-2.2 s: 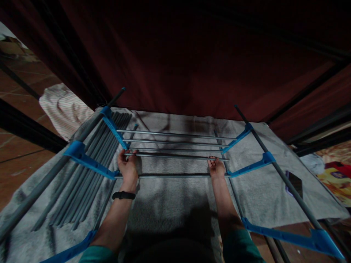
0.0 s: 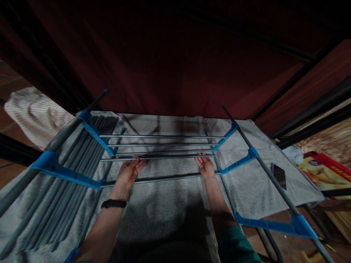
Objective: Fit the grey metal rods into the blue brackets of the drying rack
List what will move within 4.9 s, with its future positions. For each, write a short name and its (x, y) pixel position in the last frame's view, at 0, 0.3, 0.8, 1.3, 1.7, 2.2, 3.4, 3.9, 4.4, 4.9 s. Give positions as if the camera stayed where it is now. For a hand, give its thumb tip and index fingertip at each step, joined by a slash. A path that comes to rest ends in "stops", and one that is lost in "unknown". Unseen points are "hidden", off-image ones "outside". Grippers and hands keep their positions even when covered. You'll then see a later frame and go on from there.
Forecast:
grey metal rod: (158, 158) (160, 158) (161, 157) (153, 152) (136, 147) (116, 145) (90, 118) (103, 85) (158, 71) (87, 79)
left hand: (140, 160)/(138, 159) (142, 160)/(140, 158) (151, 159)/(149, 158) (152, 154)/(149, 151) (146, 151)/(144, 147) (150, 151)/(146, 147) (164, 157)/(162, 152) (167, 159)/(166, 153) (157, 158)/(157, 154) (169, 158)/(166, 156)
right hand: (202, 155)/(204, 156) (204, 157)/(207, 157) (205, 158)/(207, 157) (205, 158)/(207, 158) (203, 157)/(204, 155) (198, 156)/(198, 154) (180, 169)/(178, 167) (178, 169)/(176, 166) (181, 166)/(179, 164) (185, 163)/(183, 162)

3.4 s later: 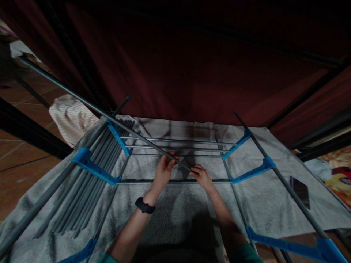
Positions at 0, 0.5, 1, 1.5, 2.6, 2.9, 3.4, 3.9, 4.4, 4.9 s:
grey metal rod: (115, 121) (128, 93) (175, 80) (118, 89) (159, 156) (171, 161) (179, 165) stops
left hand: (176, 160)/(174, 155) (179, 163)/(178, 157) (169, 160)/(169, 157) (180, 162)/(178, 159) (181, 160)/(177, 157) (176, 162)/(174, 160) (169, 168)/(171, 169) (158, 170)/(166, 166) stops
right hand: (190, 173)/(188, 171) (188, 173)/(186, 170) (192, 170)/(189, 169) (196, 168)/(194, 166) (225, 164)/(226, 164) (219, 164)/(220, 163) (213, 165)/(214, 165) (213, 165)/(214, 165) (208, 167)/(211, 165) (208, 164)/(212, 167)

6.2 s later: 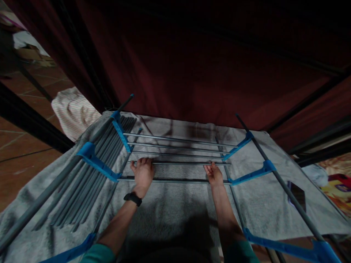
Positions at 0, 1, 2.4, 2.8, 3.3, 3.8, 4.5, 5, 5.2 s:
grey metal rod: (179, 163) (174, 160) (177, 160) (171, 159) (168, 159) (166, 158) stops
left hand: (151, 165)/(153, 161) (138, 162)/(136, 157) (157, 160)/(155, 159) (151, 156)/(147, 163) (157, 160)/(153, 161) (154, 157)/(151, 162) (149, 157)/(149, 161) (151, 155)/(148, 162) (152, 155)/(148, 162)
right hand: (212, 163)/(214, 165) (212, 162)/(215, 166) (211, 162)/(212, 164) (213, 163)/(215, 163) (213, 162)/(214, 165) (215, 164)/(216, 163) (219, 165)/(218, 164) stops

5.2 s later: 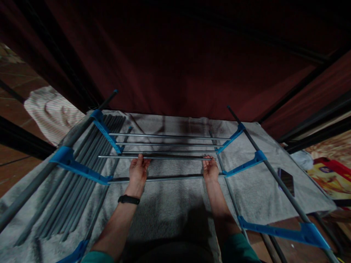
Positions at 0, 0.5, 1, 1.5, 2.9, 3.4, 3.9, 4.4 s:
grey metal rod: (156, 158) (156, 159) (162, 158) (170, 156) (186, 158) (185, 159) (181, 160) (179, 162)
left hand: (142, 154)/(139, 163) (144, 154)/(141, 161) (136, 157)/(140, 157) (148, 156)/(146, 161) (140, 162)/(136, 155) (147, 165)/(153, 159) (158, 169)/(167, 162) (159, 169)/(167, 165)
right hand: (212, 159)/(212, 158) (210, 157)/(210, 157) (213, 158)/(212, 158) (204, 157)/(206, 160) (209, 159)/(209, 158) (208, 158)/(209, 158) (205, 159)/(205, 157) (205, 158)/(206, 158)

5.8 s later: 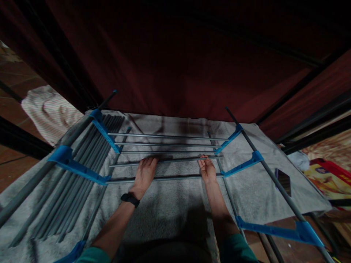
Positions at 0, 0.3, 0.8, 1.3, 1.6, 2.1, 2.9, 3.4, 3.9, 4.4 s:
left hand: (154, 166)/(158, 162) (153, 165)/(157, 161) (155, 165)/(158, 162) (155, 165)/(159, 160) (156, 165)/(158, 161) (157, 165)/(160, 161) (157, 166)/(160, 163) (156, 166)/(159, 162) (158, 167)/(167, 161) (161, 166)/(170, 161)

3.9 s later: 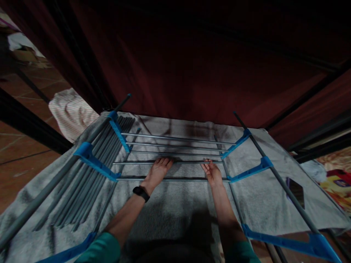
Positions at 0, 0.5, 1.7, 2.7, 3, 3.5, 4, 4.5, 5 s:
grey metal rod: (167, 162) (168, 162) (167, 162) (180, 160) (178, 160) (176, 159) (174, 157) (169, 155) (156, 150)
left hand: (165, 167)/(174, 162) (168, 167)/(176, 162) (161, 164)/(163, 161) (136, 155)/(124, 148) (133, 155)/(121, 152) (147, 156)/(145, 155) (160, 156)/(158, 153) (167, 155)/(164, 152) (160, 151)/(157, 148)
right hand: (209, 162)/(211, 162) (211, 163)/(212, 162) (215, 161)/(216, 163) (220, 166)/(223, 166) (219, 166)/(222, 165) (216, 165)/(218, 165) (215, 164)/(217, 164) stops

